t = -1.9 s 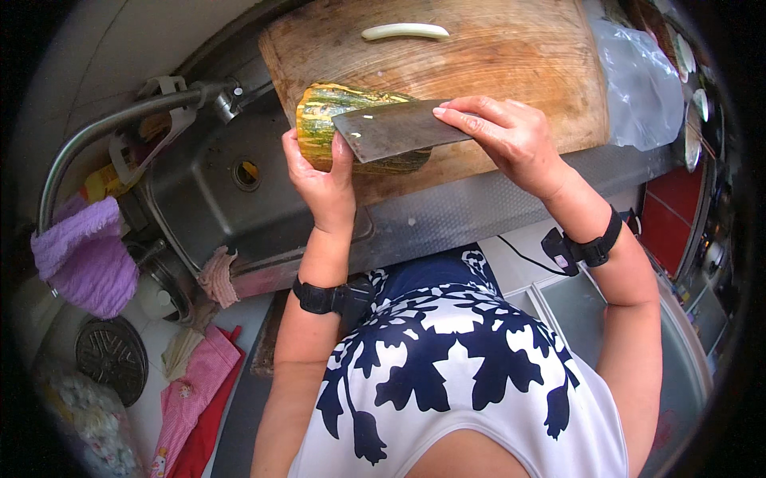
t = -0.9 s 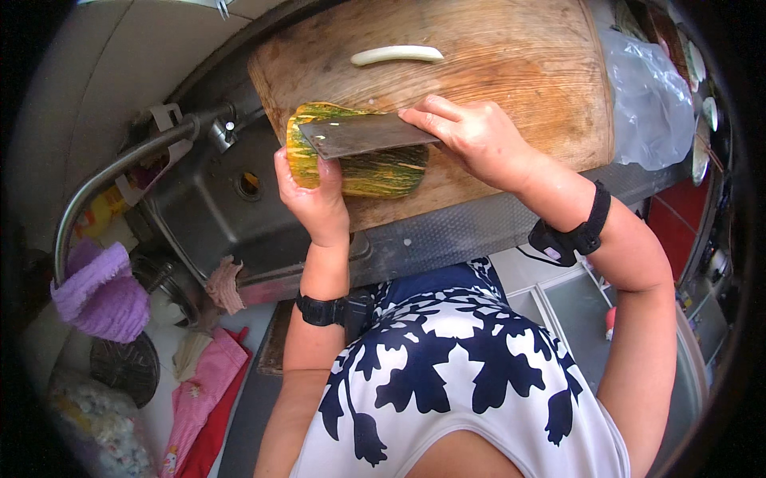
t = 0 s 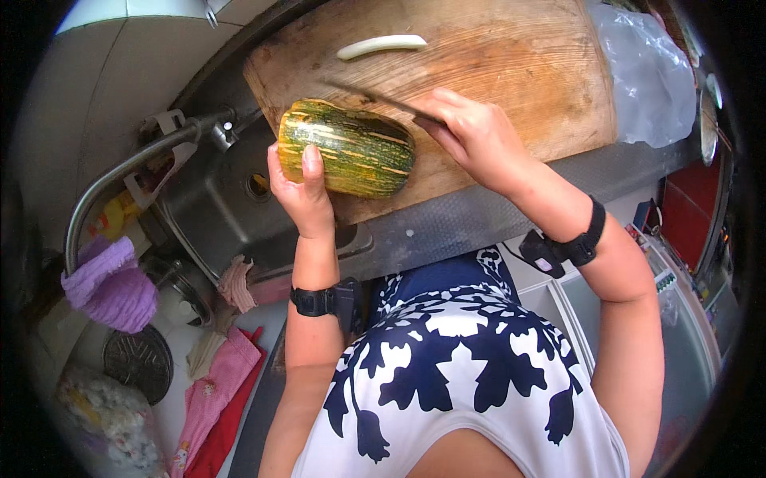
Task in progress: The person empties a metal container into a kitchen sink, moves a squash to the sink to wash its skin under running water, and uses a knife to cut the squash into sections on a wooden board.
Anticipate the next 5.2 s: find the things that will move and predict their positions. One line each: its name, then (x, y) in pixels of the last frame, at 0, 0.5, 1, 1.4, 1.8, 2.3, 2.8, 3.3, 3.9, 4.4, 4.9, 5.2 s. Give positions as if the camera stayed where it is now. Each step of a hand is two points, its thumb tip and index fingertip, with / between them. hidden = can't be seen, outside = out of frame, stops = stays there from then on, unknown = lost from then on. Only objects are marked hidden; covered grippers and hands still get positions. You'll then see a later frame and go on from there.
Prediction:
green and yellow squash: (346, 149) (345, 153) (345, 149) (342, 152) (340, 148) (344, 149) (339, 149) (331, 160) (338, 157) (337, 148) (336, 168) (357, 169)
cleaver with wooden handle: (383, 99) (413, 137) (389, 134) (381, 142) (380, 136) (382, 134) (386, 120) (401, 168) (388, 154) (393, 142) (476, 128) (484, 117)
left hand: (311, 148)/(304, 141) (313, 159)/(301, 141) (315, 152)/(303, 138) (307, 143)/(301, 134) (309, 132)/(305, 125) (309, 122)/(310, 122) (300, 130)/(306, 123) (281, 158)/(291, 135) (291, 145)/(302, 135) (290, 136)/(298, 118) (286, 163)/(294, 150) (360, 131)/(359, 102)
right hand: (428, 121)/(419, 110) (476, 142)/(458, 126) (453, 150)/(435, 129) (441, 170)/(428, 152) (432, 164)/(425, 151) (424, 171)/(421, 168) (420, 147)/(419, 144) (446, 198)/(446, 187) (442, 192)/(441, 187) (428, 179)/(421, 175) (474, 163)/(482, 159) (489, 144)/(493, 139)

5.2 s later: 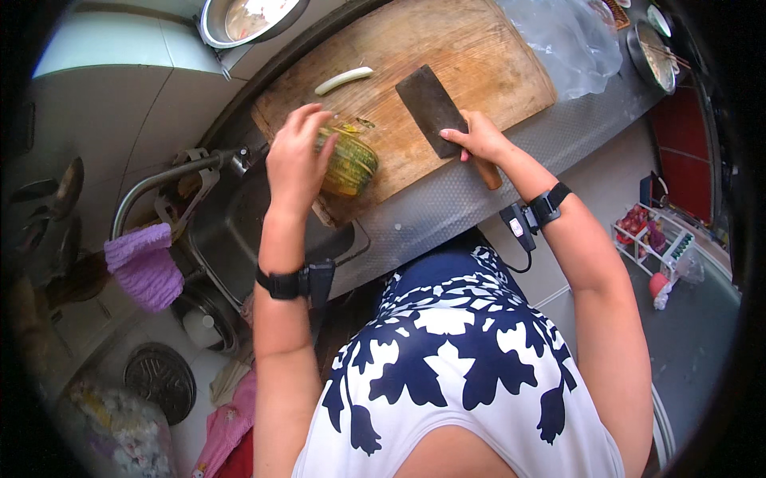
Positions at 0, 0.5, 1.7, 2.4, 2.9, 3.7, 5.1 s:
green and yellow squash: (339, 160) (339, 160) (339, 160) (339, 160) (361, 102) (368, 157) (345, 159)
cleaver with wooden handle: (434, 115) (433, 115) (447, 111) (452, 112) (443, 123) (381, 115) (382, 137)
squash peel scraps: (359, 123) (355, 125) (253, 241) hidden hidden hidden hidden
left hand: (332, 135)/(327, 114) (345, 132)/(352, 114) (249, 247)/(249, 245) (317, 181)/(301, 169) (348, 88)/(328, 95) (406, 173)/(331, 151) (367, 51)/(333, 23)
right hand: (443, 134)/(448, 131) (439, 138)/(446, 133) (450, 130)/(458, 124) (452, 132)/(460, 126) (460, 153)/(463, 126) (450, 154)/(448, 139) (422, 164)/(432, 159)

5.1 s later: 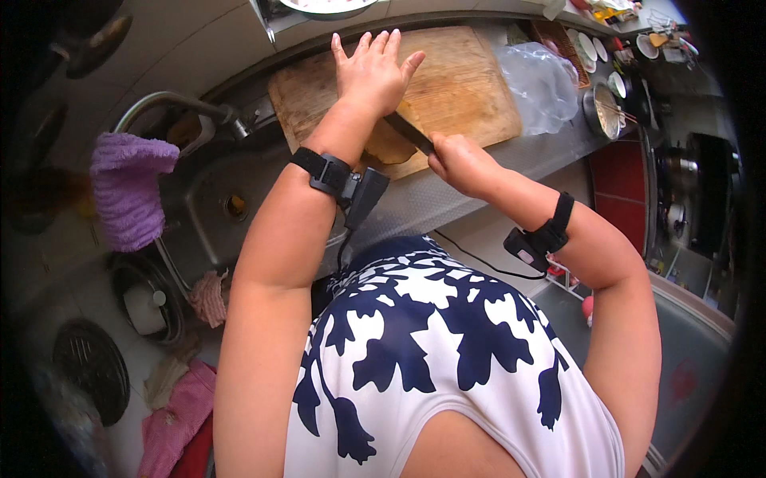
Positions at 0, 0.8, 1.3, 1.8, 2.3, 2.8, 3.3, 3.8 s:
cleaver with wooden handle: (405, 128) (403, 133) (401, 129) (391, 132) (376, 133) (378, 126) (378, 124) (384, 120)
left hand: (419, 59)/(395, 31) (401, 61)/(381, 45) (384, 58)/(366, 50) (370, 64)/(357, 59) (340, 71)/(333, 73) (335, 71)/(326, 78) (332, 73)/(322, 82) (379, 82)/(360, 67)
right hand: (433, 154)/(439, 153) (439, 169)/(442, 159) (440, 160)/(441, 152) (428, 160)/(428, 152) (419, 157)/(418, 148) (419, 150)/(419, 144) stops

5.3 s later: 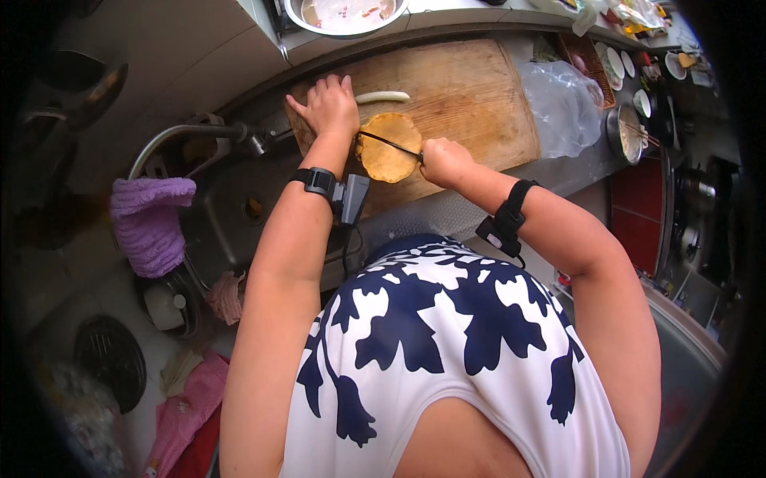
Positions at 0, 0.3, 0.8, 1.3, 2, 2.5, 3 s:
cleaver with wooden handle: (385, 141) (383, 139) (384, 138) (386, 136) (399, 142) (410, 150) (403, 151)
left hand: (346, 80)/(338, 85) (341, 80)/(332, 82) (342, 82)/(330, 81) (339, 79)/(330, 78) (377, 107)/(382, 82) (413, 125)/(414, 95) (405, 139)/(406, 98)
right hand: (431, 165)/(432, 161) (430, 164)/(429, 161) (432, 164)/(429, 158) (429, 155)/(429, 151) (439, 172)/(447, 172) (429, 176)/(437, 176) (423, 176)/(429, 178)

